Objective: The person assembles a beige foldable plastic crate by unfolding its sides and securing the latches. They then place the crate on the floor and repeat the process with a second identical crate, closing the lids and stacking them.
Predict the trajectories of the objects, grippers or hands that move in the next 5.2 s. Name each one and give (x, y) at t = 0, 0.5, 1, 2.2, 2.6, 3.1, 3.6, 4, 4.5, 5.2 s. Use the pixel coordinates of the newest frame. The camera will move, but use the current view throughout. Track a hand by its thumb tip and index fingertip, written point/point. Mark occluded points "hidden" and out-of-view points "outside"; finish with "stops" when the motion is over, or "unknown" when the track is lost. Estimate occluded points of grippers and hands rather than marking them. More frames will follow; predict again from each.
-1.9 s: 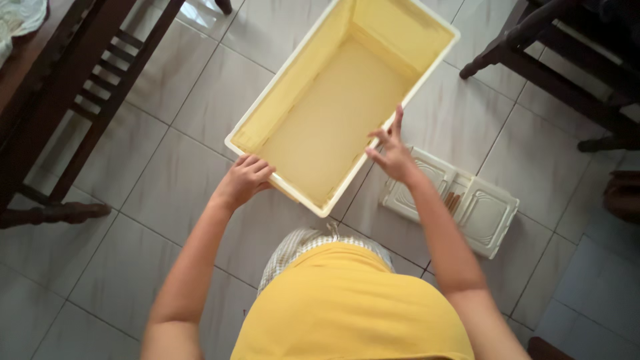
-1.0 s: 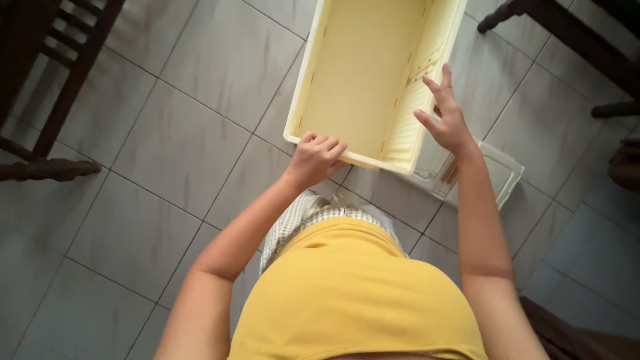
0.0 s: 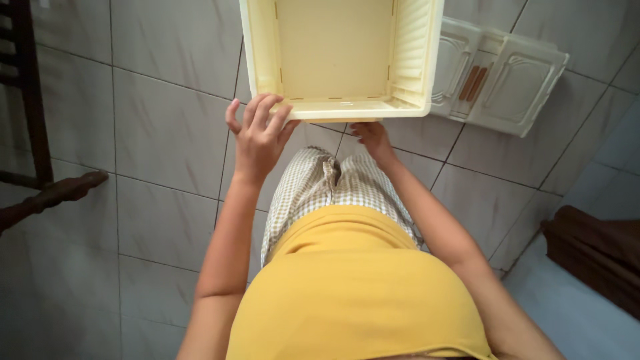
beige foldable plastic crate: (338, 25) (335, 34) (328, 31) (326, 31) (321, 17) (305, 3) (270, 12) (235, 10) (234, 5) (211, 40)
left hand: (296, 119)/(286, 109) (292, 123)/(286, 110) (293, 122)/(294, 101) (292, 127)/(295, 109) (298, 130)/(292, 108) (288, 125)/(282, 118) (240, 132)/(226, 117) (288, 138)/(267, 120) (263, 147)/(255, 138) (193, 173)/(190, 162)
right hand: (360, 124)/(355, 124) (344, 105)/(343, 109) (342, 97)/(338, 95) (346, 103)/(344, 111) (390, 101)/(388, 97) (412, 58)/(426, 21) (343, 90)/(342, 63) (296, 117)/(286, 97) (298, 118)/(279, 86) (355, 32)/(353, 15)

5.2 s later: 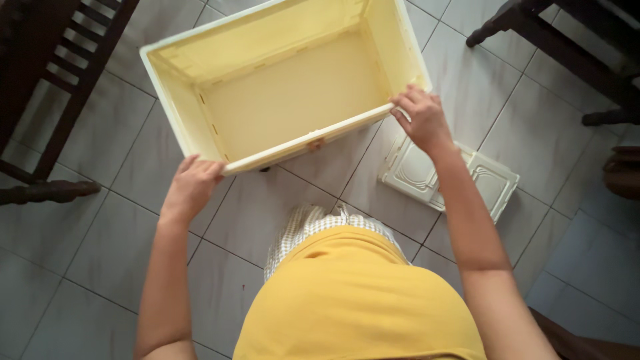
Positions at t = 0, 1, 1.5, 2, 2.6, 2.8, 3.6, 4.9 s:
beige foldable plastic crate: (287, 82) (280, 93) (277, 84) (287, 79) (308, 77) (314, 72) (299, 75) (299, 71)
left hand: (220, 176)/(222, 166) (297, 165)/(280, 148) (263, 143)/(253, 117) (324, 188)/(334, 171) (351, 204)/(350, 175) (375, 198)/(371, 163) (378, 189)/(377, 165) (378, 187)/(378, 163)
right hand: (390, 111)/(391, 100) (361, 169)/(365, 166) (327, 187)/(322, 169) (395, 147)/(391, 133) (395, 160)/(404, 132) (408, 156)/(448, 131) (368, 164)/(371, 161) (371, 170)/(368, 166)

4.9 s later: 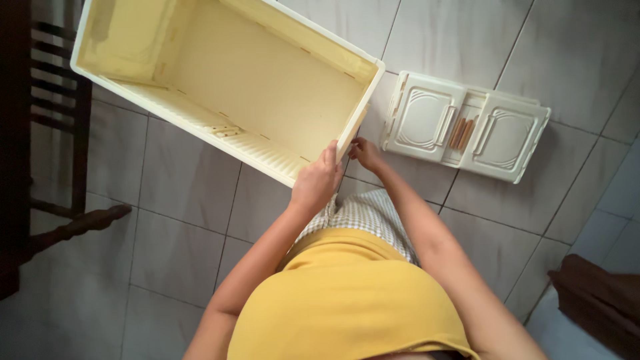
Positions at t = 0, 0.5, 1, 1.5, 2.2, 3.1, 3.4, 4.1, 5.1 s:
beige foldable plastic crate: (232, 72) (224, 79) (217, 78) (214, 81) (221, 80) (215, 79) (220, 79) (224, 94) (189, 135)
left hand: (339, 166)/(332, 142) (332, 163)/(321, 142) (284, 180)/(285, 171) (300, 180)/(301, 172) (299, 179)/(301, 172) (301, 164)/(303, 158) (312, 183)/(306, 165) (318, 187)/(310, 189) (197, 241)/(207, 230)
right hand: (351, 144)/(349, 139) (359, 152)/(361, 132) (316, 174)/(306, 163) (308, 190)/(306, 168) (311, 184)/(312, 169) (312, 190)/(313, 174) (314, 187)/(311, 158) (350, 122)/(349, 110) (276, 209)/(264, 204)

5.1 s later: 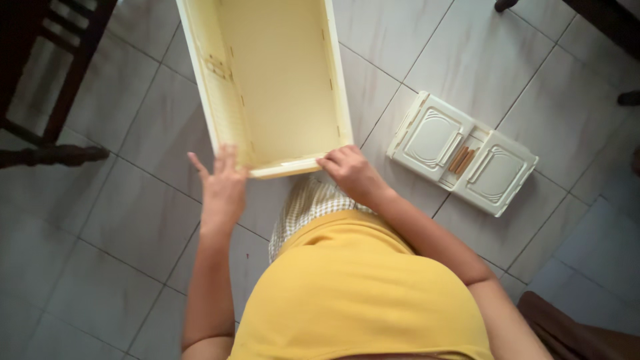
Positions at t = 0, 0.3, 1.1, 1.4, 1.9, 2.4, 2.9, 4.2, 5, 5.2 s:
beige foldable plastic crate: (270, 70) (257, 69) (257, 68) (255, 73) (252, 74) (248, 72) (260, 63) (308, 62) (313, 64) (308, 71)
left hand: (233, 179)/(244, 172) (226, 174)/(234, 158) (332, 157)/(320, 153) (331, 160)/(318, 155) (332, 162)/(319, 157) (326, 163)/(319, 157) (317, 169)/(308, 154) (268, 169)/(260, 141) (264, 146)/(247, 119) (300, 157)/(284, 135)
right hand: (329, 170)/(320, 161) (313, 171)/(299, 162) (335, 146)/(331, 142) (334, 144)/(327, 143) (316, 142)/(308, 144) (320, 142)/(307, 141) (335, 105)/(319, 99) (346, 119)/(348, 107) (297, 145)/(304, 135) (292, 149)/(299, 139)

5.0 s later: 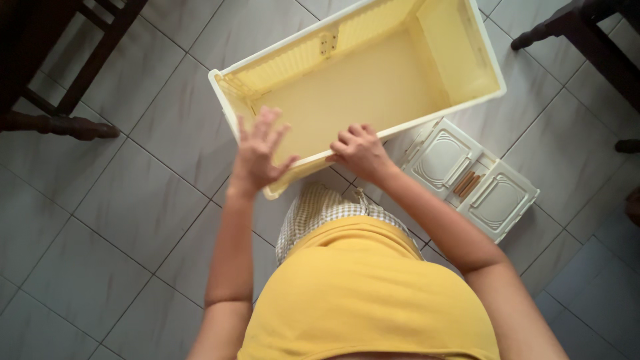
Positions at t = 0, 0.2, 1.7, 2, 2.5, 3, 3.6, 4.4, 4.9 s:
beige foldable plastic crate: (360, 85) (354, 91) (332, 84) (319, 71) (334, 73) (333, 70) (326, 74) (328, 80) (337, 85)
left hand: (299, 156)/(286, 127) (331, 172)/(320, 148) (281, 147)/(285, 133) (337, 160)/(342, 142) (414, 171)/(412, 165) (417, 167)/(413, 161) (415, 169)/(406, 166) (387, 164)/(392, 152) (331, 132)/(333, 114)
right hand: (329, 160)/(338, 151) (324, 163)/(332, 154) (392, 157)/(408, 153) (377, 166)/(384, 141) (421, 178)/(428, 161) (418, 169)/(428, 157) (414, 171)/(425, 160) (414, 178)/(428, 167) (403, 160)/(408, 140)

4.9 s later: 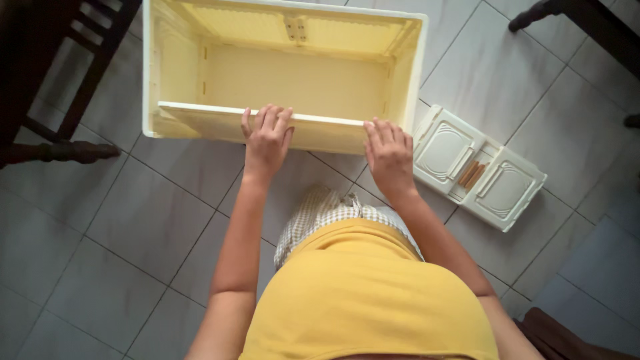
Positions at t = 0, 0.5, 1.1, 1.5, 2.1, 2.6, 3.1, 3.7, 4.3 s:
beige foldable plastic crate: (285, 80) (297, 90) (301, 98) (306, 103) (302, 96) (295, 98) (265, 110) (273, 107) (274, 114)
left hand: (292, 129)/(289, 110) (290, 112)/(292, 76) (295, 154)/(283, 120) (299, 165)/(289, 129) (294, 166)/(291, 122) (300, 142)/(295, 116) (372, 66)/(373, 36) (378, 49)/(374, 45) (375, 78)/(374, 75)
right hand: (367, 144)/(367, 122) (368, 112)/(374, 90) (354, 86)/(369, 69) (355, 93)/(368, 76) (359, 102)/(366, 80) (334, 120)/(346, 89) (393, 65)/(418, 33) (399, 60)/(412, 31) (409, 53)/(410, 38)

